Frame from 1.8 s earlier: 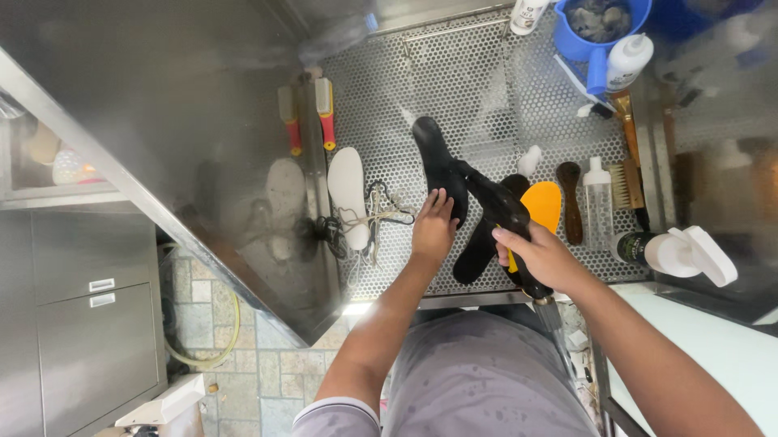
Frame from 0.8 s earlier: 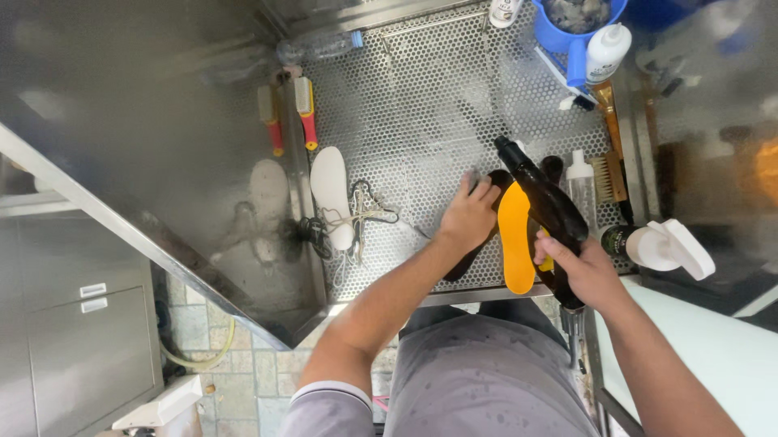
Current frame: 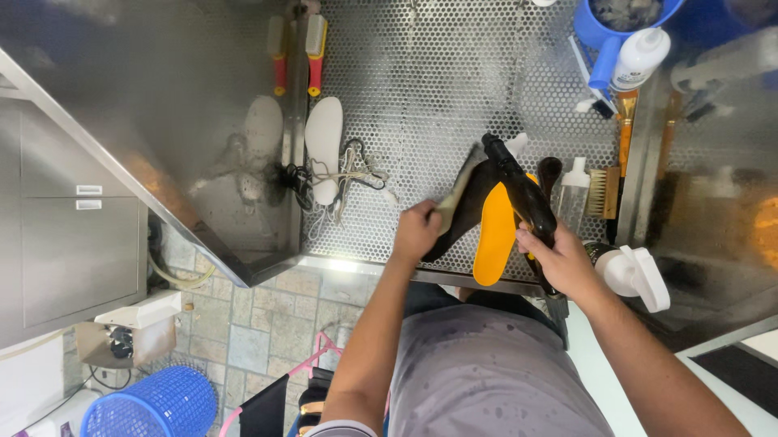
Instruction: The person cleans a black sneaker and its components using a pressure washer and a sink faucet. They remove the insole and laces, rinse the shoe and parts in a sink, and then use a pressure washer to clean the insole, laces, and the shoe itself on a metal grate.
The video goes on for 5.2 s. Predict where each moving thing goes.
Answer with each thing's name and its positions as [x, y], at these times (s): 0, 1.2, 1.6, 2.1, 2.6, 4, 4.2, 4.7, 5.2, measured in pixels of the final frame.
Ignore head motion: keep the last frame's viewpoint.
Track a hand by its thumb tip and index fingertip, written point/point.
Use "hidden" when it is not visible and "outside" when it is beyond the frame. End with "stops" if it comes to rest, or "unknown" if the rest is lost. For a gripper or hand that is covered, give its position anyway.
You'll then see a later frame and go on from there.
black pressure washer gun: [528, 200] [443, 220] [445, 210] [460, 203] [530, 220] [494, 227] [480, 250] [480, 281] [518, 254]
black insole with pale underside: [457, 198] [420, 136] [419, 135] [422, 135] [411, 135] [442, 214] [442, 214] [442, 214] [455, 206]
yellow insole with white side: [323, 146] [323, 146] [323, 146] [323, 146] [323, 146] [321, 137] [305, 120] [358, 138] [355, 138]
left hand: [435, 214]/[436, 205] [435, 217]/[437, 196] [431, 217]/[436, 191] [433, 216]/[437, 188] [419, 191]/[426, 158] [315, 148]/[312, 145] [299, 127]/[299, 122] [365, 138]/[343, 110] [459, 211]/[451, 182]
right hand: [521, 235]/[523, 230] [431, 245]/[447, 261] [435, 236]/[447, 253] [450, 231]/[454, 247] [516, 246]/[513, 249] [476, 270]/[483, 239] [481, 299]/[476, 276] [486, 325]/[486, 311] [502, 295]/[509, 285]

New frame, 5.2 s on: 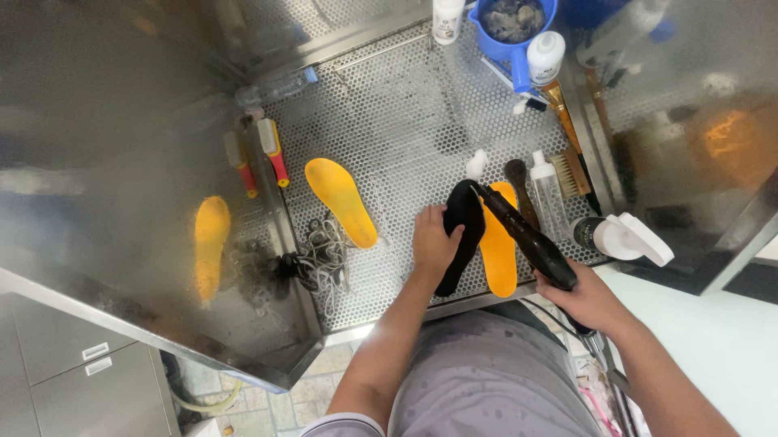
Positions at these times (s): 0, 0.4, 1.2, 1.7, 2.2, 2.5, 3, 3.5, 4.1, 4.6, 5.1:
black pressure washer gun: [536, 246] [536, 230] [496, 223] [490, 201] [469, 210] [470, 198] [456, 191] [453, 172] stops
black insole with pale underside: [463, 228] [465, 223] [444, 239] stops
yellow insole with white side: [342, 202] [342, 202] [337, 175] [381, 141] [386, 141] [390, 143] [387, 141] [388, 143] [391, 144] [384, 140] [383, 140]
left hand: [463, 228]/[445, 204] [455, 218]/[445, 220] [338, 210]/[339, 206] [422, 208]/[408, 182] [429, 218]/[417, 182] [429, 219]/[417, 182] [432, 219]/[420, 180] [428, 222]/[421, 182] [428, 224]/[425, 184] [422, 221]/[420, 182] [419, 221]/[419, 180]
right hand: [539, 291]/[540, 278] [535, 272]/[539, 256] [507, 261]/[504, 263] [490, 226]/[497, 243] [466, 234]/[485, 253] [467, 224]/[485, 246] [453, 217]/[473, 234] [449, 194]/[462, 211] [447, 191]/[462, 212] [449, 192]/[462, 210] [445, 192]/[455, 211]

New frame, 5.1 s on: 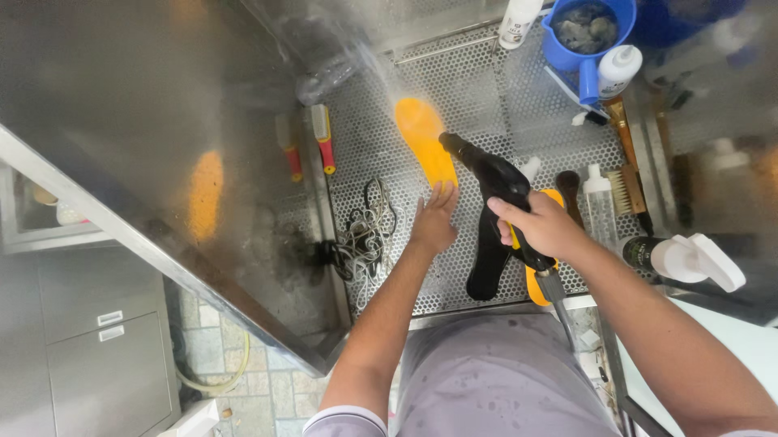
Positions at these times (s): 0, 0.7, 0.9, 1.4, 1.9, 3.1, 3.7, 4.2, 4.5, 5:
black pressure washer gun: [501, 182] [476, 184] [475, 174] [475, 150] [486, 172] [557, 193] [511, 214] [506, 196] [499, 185] [492, 176]
yellow insole with white side: [427, 143] [423, 136] [427, 141] [429, 145] [427, 142] [435, 128] [431, 162] stops
left hand: [449, 229]/[455, 188] [449, 227]/[454, 186] [452, 229]/[455, 188] [454, 229]/[457, 188] [452, 227]/[458, 187] [431, 117]/[420, 109] [474, 220]/[465, 200] [465, 215]/[462, 200] [467, 218]/[463, 203] [468, 223]/[465, 200]
right hand: [494, 203]/[500, 223] [467, 209]/[479, 219] [461, 189]/[482, 210] [464, 166]/[477, 187] [473, 188]/[490, 207] [549, 226]/[544, 228] [506, 236]/[523, 257] [500, 217]/[512, 234] [493, 207]/[511, 227] [484, 194]/[498, 214]

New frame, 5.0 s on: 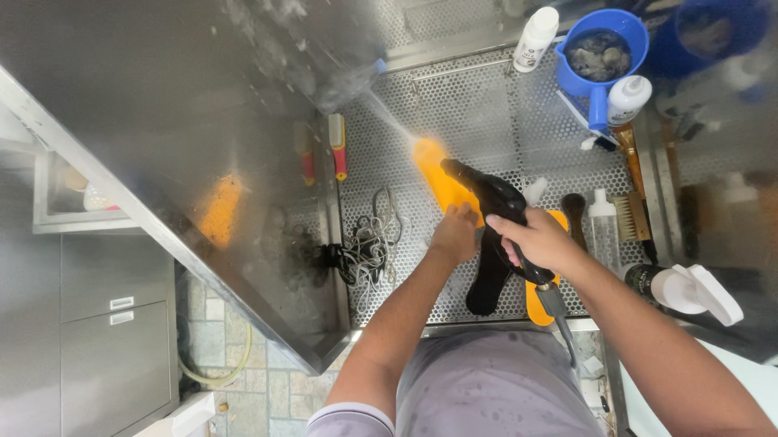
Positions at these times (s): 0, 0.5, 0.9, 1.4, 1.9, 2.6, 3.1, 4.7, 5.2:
black pressure washer gun: [501, 203] [499, 202] [505, 212] [504, 213] [504, 213] [606, 254] [562, 257] [623, 242] [623, 242]
black insole with pale underside: [489, 272] [489, 272] [489, 272] [489, 272] [489, 272] [489, 272] [489, 272] [539, 266] [559, 272]
yellow insole with white side: [442, 181] [442, 180] [441, 177] [438, 178] [437, 177] [442, 170] [518, 266] [568, 229] [586, 249]
yellow insole: [541, 291] [541, 291] [541, 291] [541, 291] [541, 291] [541, 291] hidden [527, 320] [542, 317]
beige shoelace: [382, 226] [382, 226] [382, 226] [382, 226] [382, 226] [382, 226] [382, 226] [382, 226] [379, 251]
left hand: [474, 244]/[472, 222] [472, 243]/[473, 222] [471, 241]/[473, 219] [473, 247]/[473, 218] [473, 247]/[472, 218] [466, 158]/[469, 149] [515, 267]/[511, 249] outside unknown
right hand: [491, 220]/[504, 241] [491, 221]/[503, 242] [498, 232]/[514, 256] [496, 234]/[511, 256] [494, 233]/[508, 255] [606, 298]/[602, 289] [566, 310]/[566, 296] [523, 303]/[531, 289] [394, 292]/[396, 279]

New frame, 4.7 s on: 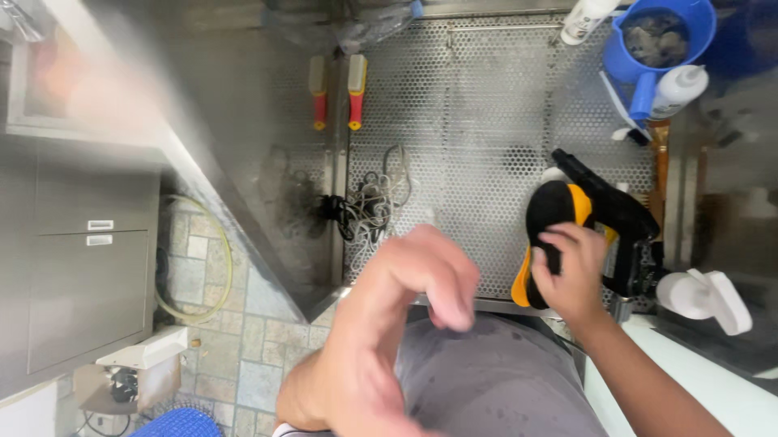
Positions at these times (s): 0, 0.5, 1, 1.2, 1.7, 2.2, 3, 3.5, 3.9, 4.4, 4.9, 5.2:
black insole with pale underside: [547, 231] [562, 244] stops
yellow insole with white side: [579, 204] [584, 232] stops
beige shoelace: [391, 185] [388, 190] [402, 188] [467, 141] [476, 65] [464, 54] [470, 49] [500, 181] [503, 210] [539, 182] [539, 159] [531, 180]
bunch of black and white shoelaces: [363, 212] [363, 212] [363, 212] [363, 212] [363, 212] [363, 212] [363, 212] [389, 223] [421, 218] [404, 253] [400, 233] [385, 249]
right hand: [535, 252]/[547, 236] [395, 236]/[399, 223] [416, 227]/[411, 211] [466, 155]/[462, 142] [526, 14]/outside [494, 36]/[507, 14] [489, 62]/[484, 64] [505, 228]/[500, 230] [519, 290]/[515, 291] [554, 208]/[528, 217] [573, 196]/[578, 221] [564, 226]/[570, 250]

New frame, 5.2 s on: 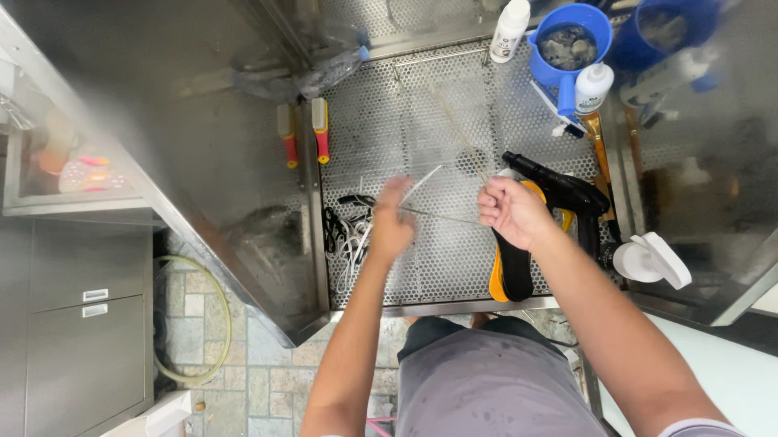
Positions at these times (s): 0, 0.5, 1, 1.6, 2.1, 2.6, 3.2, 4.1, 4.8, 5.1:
black pressure washer gun: [570, 194] [570, 194] [570, 194] [570, 194] [570, 194] [570, 194] [570, 194] [578, 185] [545, 279] [581, 419]
beige shoelace: [459, 146] [518, 154] [481, 187] [459, 229] [451, 270] [446, 277] [441, 269] [441, 239] [442, 244] [446, 253]
left hand: [406, 220]/[406, 187] [406, 227]/[405, 224] [500, 281]/[502, 262] [421, 343]/[425, 347] [439, 335]/[446, 338] [441, 342]/[444, 344] [444, 348]/[448, 348] [440, 345]/[441, 342] [441, 351]/[444, 347] [449, 355]/[451, 354]
right hand: [493, 179]/[503, 197] [566, 200]/[571, 220] [512, 228]/[516, 248] [471, 274]/[462, 281] [458, 333]/[455, 327] [449, 356]/[452, 350] [450, 340]/[446, 338] [553, 265]/[579, 247] [538, 371]/[545, 338] outside

